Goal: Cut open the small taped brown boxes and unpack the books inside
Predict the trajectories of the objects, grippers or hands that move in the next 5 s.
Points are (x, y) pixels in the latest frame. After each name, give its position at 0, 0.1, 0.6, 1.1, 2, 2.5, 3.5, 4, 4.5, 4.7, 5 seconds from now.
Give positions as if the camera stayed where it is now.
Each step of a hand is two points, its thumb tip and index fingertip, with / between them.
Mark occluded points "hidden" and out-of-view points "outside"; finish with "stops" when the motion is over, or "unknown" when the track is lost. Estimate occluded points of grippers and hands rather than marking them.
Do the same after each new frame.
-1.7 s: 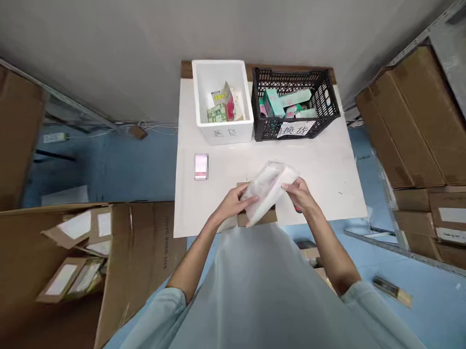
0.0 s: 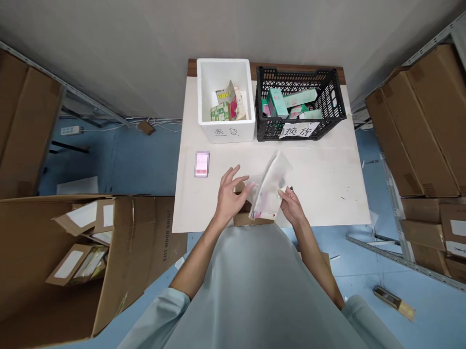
paperback book with fruit cover: (270, 188) (268, 189) (260, 192) (252, 189) (263, 198) (266, 201) (265, 193) (228, 173) (240, 183) (258, 182) (266, 187)
white translucent wrapping sheet: (267, 185) (267, 185) (260, 188) (254, 193) (266, 194) (268, 198) (265, 197) (247, 200) (246, 200) (248, 214) (248, 214)
left hand: (253, 184)/(250, 179) (260, 188)/(255, 182) (253, 189)/(248, 189) (246, 186)/(240, 186) (243, 188)/(246, 193) (249, 185)/(251, 192) (256, 199)/(256, 198) (221, 185)/(218, 181) (232, 190)/(233, 187) (243, 200)/(253, 200) (264, 224)/(260, 207)
right hand: (278, 190)/(276, 186) (277, 190)/(275, 186) (273, 196)/(273, 192) (266, 199)/(267, 200) (277, 202)/(276, 200) (282, 203)/(278, 199) (278, 203)/(277, 199) (263, 206)/(256, 208) (250, 200)/(249, 196) (290, 173)/(269, 189) (281, 188)/(276, 189)

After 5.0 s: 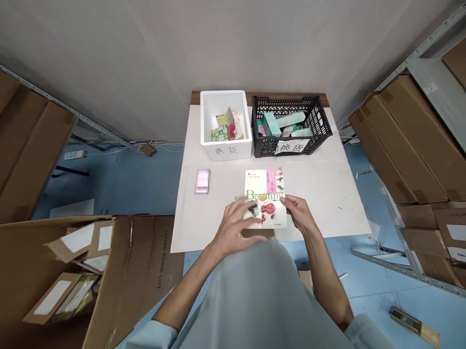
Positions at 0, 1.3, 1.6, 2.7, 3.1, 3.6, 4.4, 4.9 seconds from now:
paperback book with fruit cover: (265, 198) (274, 195) (267, 210) (260, 199) (264, 198) (262, 213) (260, 203) (261, 195)
left hand: (265, 234)/(261, 218) (272, 222)/(272, 215) (255, 210)/(249, 198) (265, 204)/(258, 192) (256, 210)/(252, 203) (244, 202)/(248, 204) (235, 202)/(240, 197) (243, 194)/(233, 205)
right hand: (279, 198)/(275, 200) (267, 204)/(268, 207) (280, 209)/(273, 205) (273, 208)/(266, 203) (282, 207)/(273, 203) (280, 203)/(275, 203) (277, 202)/(269, 200) (268, 192)/(275, 205)

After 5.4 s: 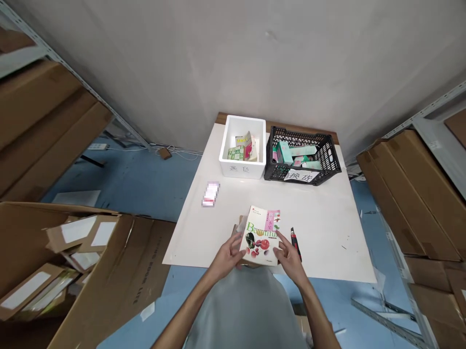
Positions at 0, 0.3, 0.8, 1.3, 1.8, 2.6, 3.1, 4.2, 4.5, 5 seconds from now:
paperback book with fruit cover: (261, 236) (256, 183) (248, 146) stops
white translucent wrapping sheet: hidden (252, 236) (252, 236) (256, 232) (297, 264) outside hidden hidden hidden hidden
small brown box with loose flaps: (241, 233) (241, 233) (241, 233) (253, 243) (290, 276) outside hidden hidden hidden hidden
left hand: (251, 250)/(246, 229) (243, 201)/(237, 182) (224, 211)/(222, 206) (238, 239)/(238, 234) (267, 254)/(269, 244) outside (339, 326)/(333, 316) outside/(45, 345) (9, 325)/(30, 317) (69, 264)/(73, 263)
right hand: (273, 246)/(273, 228) (269, 192)/(274, 177) (276, 210)/(278, 209) (269, 239)/(272, 238) (309, 292)/(305, 283) outside outside/(353, 336) (82, 289)/(105, 277) (66, 260)/(84, 253) unknown

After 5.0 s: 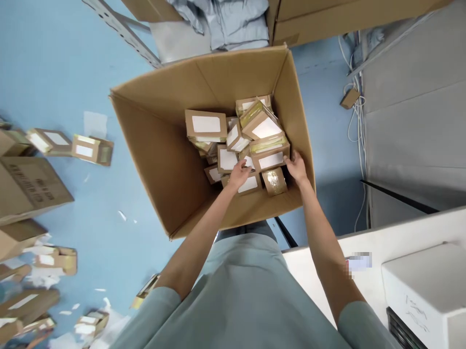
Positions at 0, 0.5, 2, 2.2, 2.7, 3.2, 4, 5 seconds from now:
small taped brown box: (269, 153) (256, 156) (323, 310) (328, 316) stops
small taped brown box: (275, 181) (275, 181) (275, 181) (275, 181) (275, 181) (275, 181) (268, 179) (299, 270)

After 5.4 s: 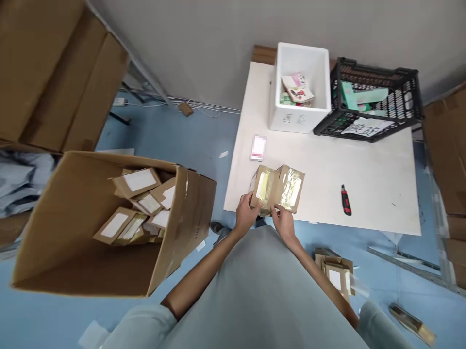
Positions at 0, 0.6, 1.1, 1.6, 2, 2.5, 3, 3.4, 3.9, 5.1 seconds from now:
small taped brown box: (289, 188) (289, 188) (289, 188) (289, 188) (289, 188) (289, 188) (289, 188) (289, 188) (289, 188) (330, 172)
small taped brown box: (264, 187) (294, 176) (294, 176) (294, 176) (294, 176) (294, 176) (294, 176) (294, 176) (294, 176) (305, 173)
small taped brown box: (138, 181) (138, 181) (138, 181) (138, 181) (138, 181) (141, 180) (133, 187) (124, 202) (173, 195) (277, 172)
left hand: (259, 203)/(255, 191) (282, 195)/(280, 188) (178, 217)/(181, 212) (112, 241)/(117, 237) (108, 229)/(111, 225) (127, 180)/(118, 176) (117, 198)/(116, 199) (103, 220)/(94, 225) (151, 218)/(141, 209) (283, 184)/(272, 176)
right hand: (271, 205)/(268, 208) (302, 186)/(301, 187) (201, 200)/(206, 199) (135, 212)/(140, 212) (132, 201)/(134, 202) (148, 191)/(148, 193) (135, 182)/(145, 173) (118, 197)/(125, 190) (152, 190)/(158, 182) (307, 193)/(309, 182)

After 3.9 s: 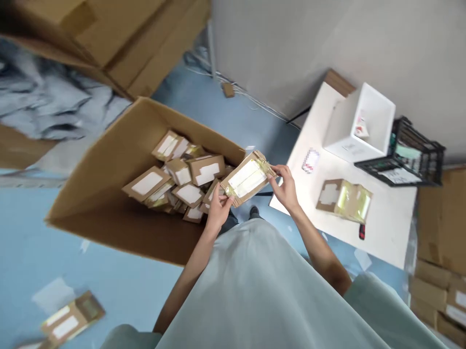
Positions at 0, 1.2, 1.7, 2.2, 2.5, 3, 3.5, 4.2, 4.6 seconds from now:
small taped brown box: (358, 204) (369, 202) (387, 194) (394, 193) stops
small taped brown box: (334, 197) (347, 196) (369, 187) (372, 185) stops
small taped brown box: (247, 178) (321, 186) (346, 179) (344, 179) (339, 192) (329, 207) stops
red and black utility knife: (362, 231) (362, 231) (362, 231) (362, 231) (365, 221) (368, 221) (364, 212) (346, 207) (345, 206)
left hand: (235, 195)/(219, 182) (332, 199)/(323, 189) (353, 190)/(347, 181) (356, 192)/(347, 182) (353, 202)/(341, 193) (336, 197)/(328, 193) (330, 202)/(330, 199) (326, 203)/(330, 199) (326, 203)/(330, 199)
right hand: (270, 174)/(268, 168) (345, 212)/(348, 204) (366, 203)/(368, 196) (379, 206)/(379, 201) (359, 223)/(361, 221) (366, 218)/(358, 219) (362, 213)/(354, 212) (344, 208)/(338, 205) (349, 210)/(338, 203)

